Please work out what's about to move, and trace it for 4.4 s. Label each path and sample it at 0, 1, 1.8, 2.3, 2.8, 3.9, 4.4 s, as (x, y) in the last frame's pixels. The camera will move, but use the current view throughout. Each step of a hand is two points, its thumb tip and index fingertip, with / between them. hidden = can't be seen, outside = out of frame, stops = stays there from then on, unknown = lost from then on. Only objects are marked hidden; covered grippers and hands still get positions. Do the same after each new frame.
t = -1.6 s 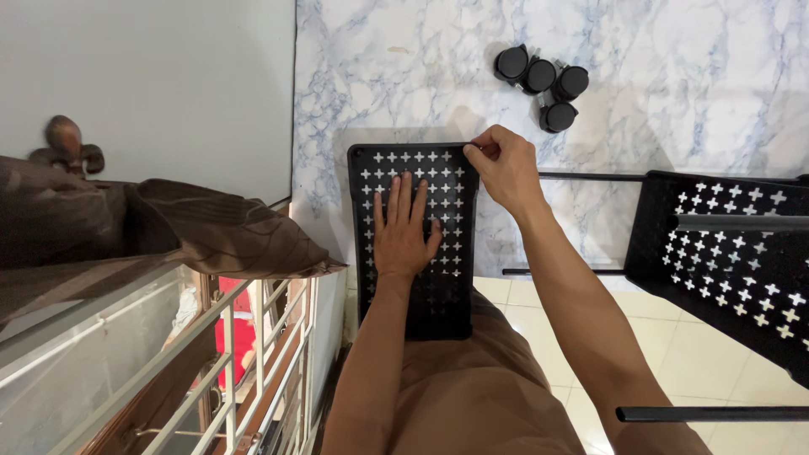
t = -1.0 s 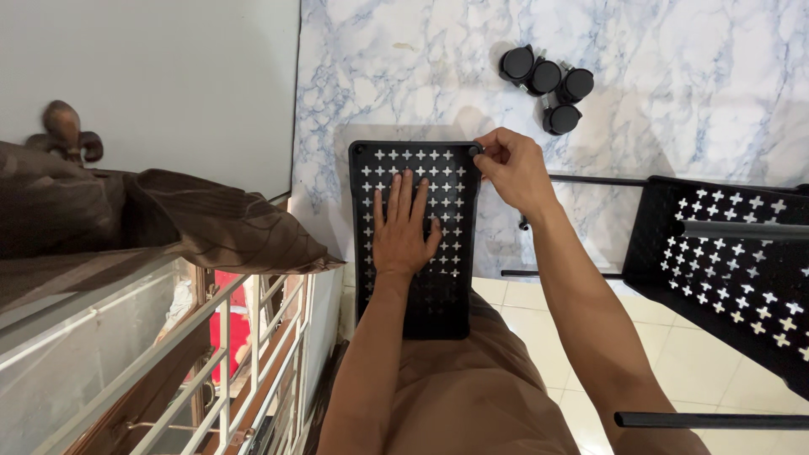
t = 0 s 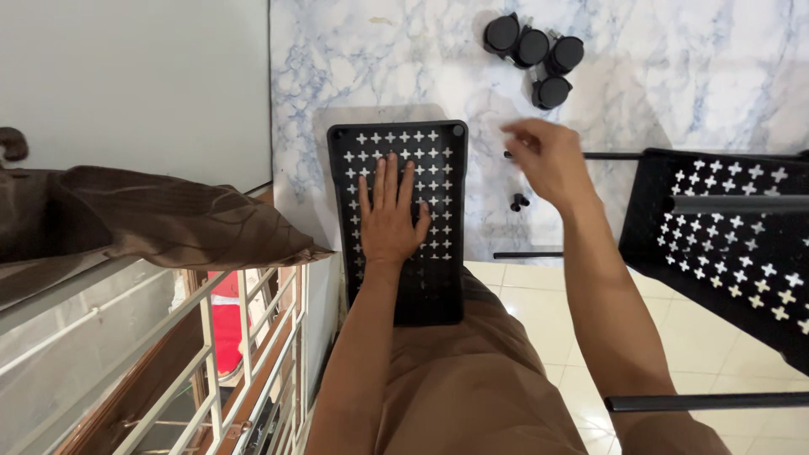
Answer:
black perforated plastic tray: (401, 221) (420, 231) (424, 259) stops
small black plug: (516, 207) (520, 199) (379, 172) (374, 174) (377, 167) stops
left hand: (422, 204)/(407, 162) (401, 214)/(394, 190) (375, 214)/(369, 186) stops
right hand: (509, 144)/(508, 131) (523, 205)/(521, 198) (385, 181)/(382, 167) (381, 177)/(378, 167) (381, 170)/(381, 156) stops

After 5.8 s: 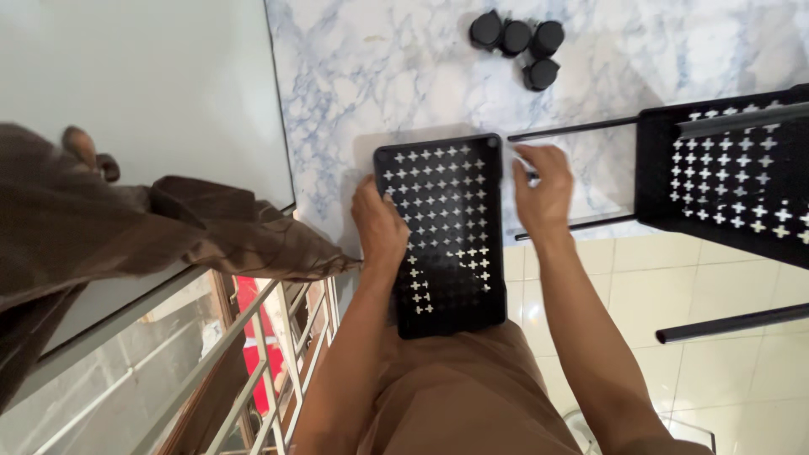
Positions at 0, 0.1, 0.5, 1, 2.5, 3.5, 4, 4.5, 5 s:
black perforated plastic tray: (444, 233) (435, 217) (396, 160) (393, 153) (392, 153) (394, 146) stops
small black plug: (492, 142) (482, 124) (432, 43) (439, 41) stops
small black plug: (383, 155) (372, 142) (315, 85) (313, 78) stops
small black plug: hidden hidden hidden (506, 240) (487, 244) stops
left hand: (388, 198)/(374, 174) (378, 186)/(365, 164) (338, 125)/(289, 107) (454, 205)/(430, 160) (454, 200)/(433, 157) (453, 197)/(432, 152) stops
right hand: (511, 159)/(514, 143) (523, 175)/(530, 158) (524, 174)/(528, 172) (507, 241)/(506, 233) (482, 242)/(488, 233) (481, 236)/(485, 232) (479, 241)/(487, 233) (483, 232)/(486, 229) (483, 239)/(487, 230)

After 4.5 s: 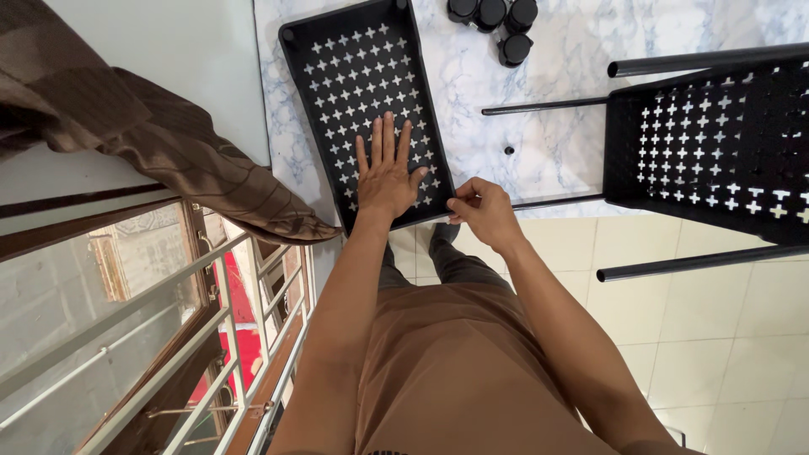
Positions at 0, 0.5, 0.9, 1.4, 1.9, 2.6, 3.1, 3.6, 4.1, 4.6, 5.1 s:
black perforated plastic tray: (367, 111) (367, 109) (367, 107) (369, 108) (372, 109) (364, 128) (363, 129) (363, 126) stops
small black plug: (509, 150) (509, 150) (509, 150) (509, 150) (509, 150) (423, 234) (359, 238) (357, 233) stops
left hand: (425, 166)/(406, 120) (425, 165)/(406, 119) (426, 164)/(407, 119) (429, 163)/(410, 119) (429, 163)/(408, 116) (343, 209)/(322, 181) (346, 215)/(335, 193) stops
right hand: (451, 200)/(455, 199) (451, 207)/(456, 199) (450, 198)/(457, 199) (456, 206)/(461, 201) (503, 163)/(513, 148) (422, 236)/(428, 224) (368, 241)/(359, 234) (363, 234)/(361, 227) (366, 235)/(365, 227) (361, 231)/(362, 230) (368, 230)/(366, 229)

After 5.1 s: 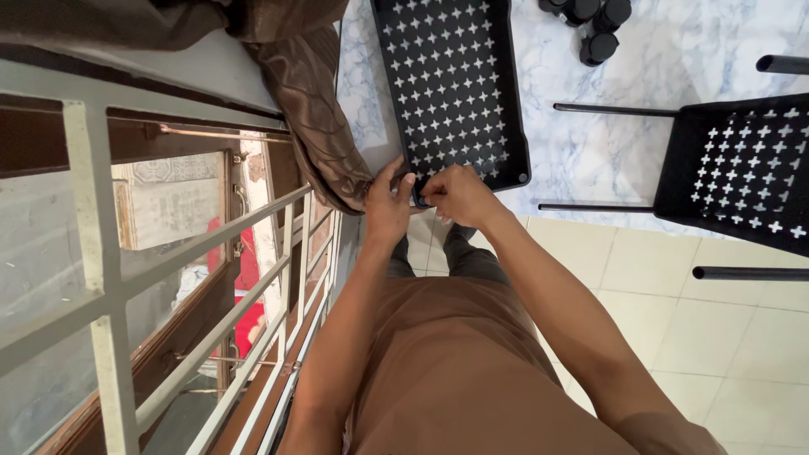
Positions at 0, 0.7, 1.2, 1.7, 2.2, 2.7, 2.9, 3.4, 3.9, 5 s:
black perforated plastic tray: (453, 87) (448, 86) (451, 86) (457, 84) (466, 60) (512, 64) (493, 79) (557, 138) (617, 166) (684, 150)
black rack frame with baskets and poles: (743, 169) (743, 169) (743, 169) (743, 169) (743, 169) (743, 169) (743, 169) outside outside outside
left hand: (412, 176)/(405, 155) (409, 174)/(402, 155) (412, 173)/(404, 155) (459, 163)/(449, 133) (534, 69)/(520, 49) (524, 185)/(502, 182) (510, 196)/(496, 204) (510, 221)/(526, 195) (540, 152)/(535, 132) (731, 34)/(696, 38)
right hand: (428, 198)/(425, 197) (421, 195)/(424, 197) (429, 200)/(426, 196) (468, 263)/(465, 235) outside outside outside outside outside outside

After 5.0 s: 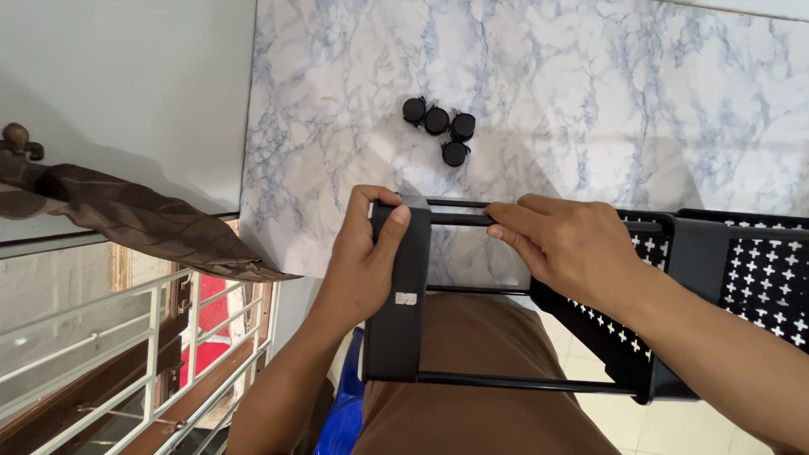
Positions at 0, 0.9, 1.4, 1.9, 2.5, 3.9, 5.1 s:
black perforated plastic tray: (397, 291) (405, 291) (402, 300) (403, 303) (401, 291) (353, 253) (327, 243)
black rack frame with baskets and poles: (689, 301) (671, 333) (676, 343) (672, 339) (685, 342) (573, 285) (614, 289)
left hand: (401, 210)/(395, 205) (400, 284)/(353, 216) (405, 342)/(385, 291) (408, 340)/(391, 299) (382, 240)/(375, 217) (337, 348)/(333, 352) (342, 233)/(287, 239)
right hand: (493, 231)/(496, 217) (521, 261)/(513, 202) (476, 416)/(462, 375) (473, 410)/(469, 375) (672, 275)/(691, 242) (565, 354)/(576, 350) (634, 280)/(668, 265)

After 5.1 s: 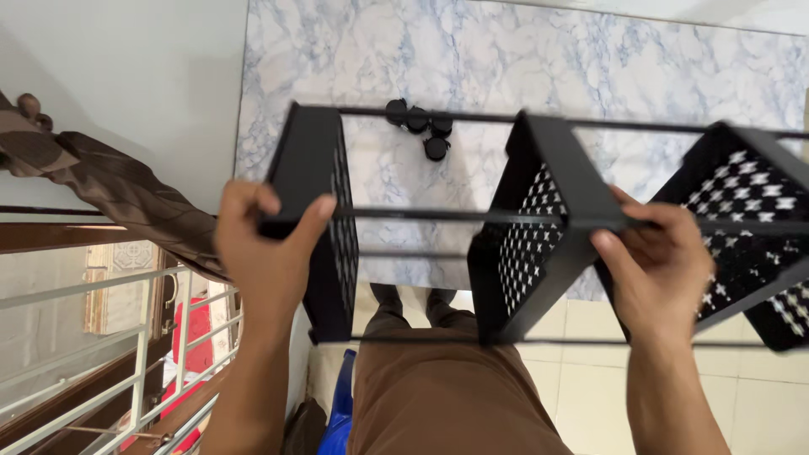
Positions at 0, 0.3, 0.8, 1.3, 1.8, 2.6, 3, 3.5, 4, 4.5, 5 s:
black perforated plastic tray: (313, 221) (294, 216) (319, 253) (295, 269) (301, 268) (295, 237) (299, 240) (309, 241) (304, 242) (303, 265) (300, 276)
black rack frame with baskets and poles: (575, 227) (570, 211) (579, 256) (556, 255) (552, 246) (533, 198) (534, 200) (553, 221) (553, 226) (522, 237) (560, 261)
left hand: (327, 206)/(275, 212) (332, 288)/(243, 247) (324, 304)/(277, 255) (285, 294)/(245, 244) (292, 164)/(297, 141) (290, 157)/(313, 152) (294, 162)/(314, 155) (299, 176)/(317, 164) (305, 169)/(317, 153) (301, 297)/(258, 229) (302, 324)/(278, 251)
right hand: (597, 233)/(624, 214) (587, 288)/(624, 272) (620, 354)/(647, 301) (437, 257)/(436, 210) (418, 184)/(424, 173) (418, 186)/(419, 171) (429, 181)/(425, 164) (537, 148)/(536, 166) (533, 148)/(537, 168) (483, 354)/(476, 307) (466, 361)/(460, 337)

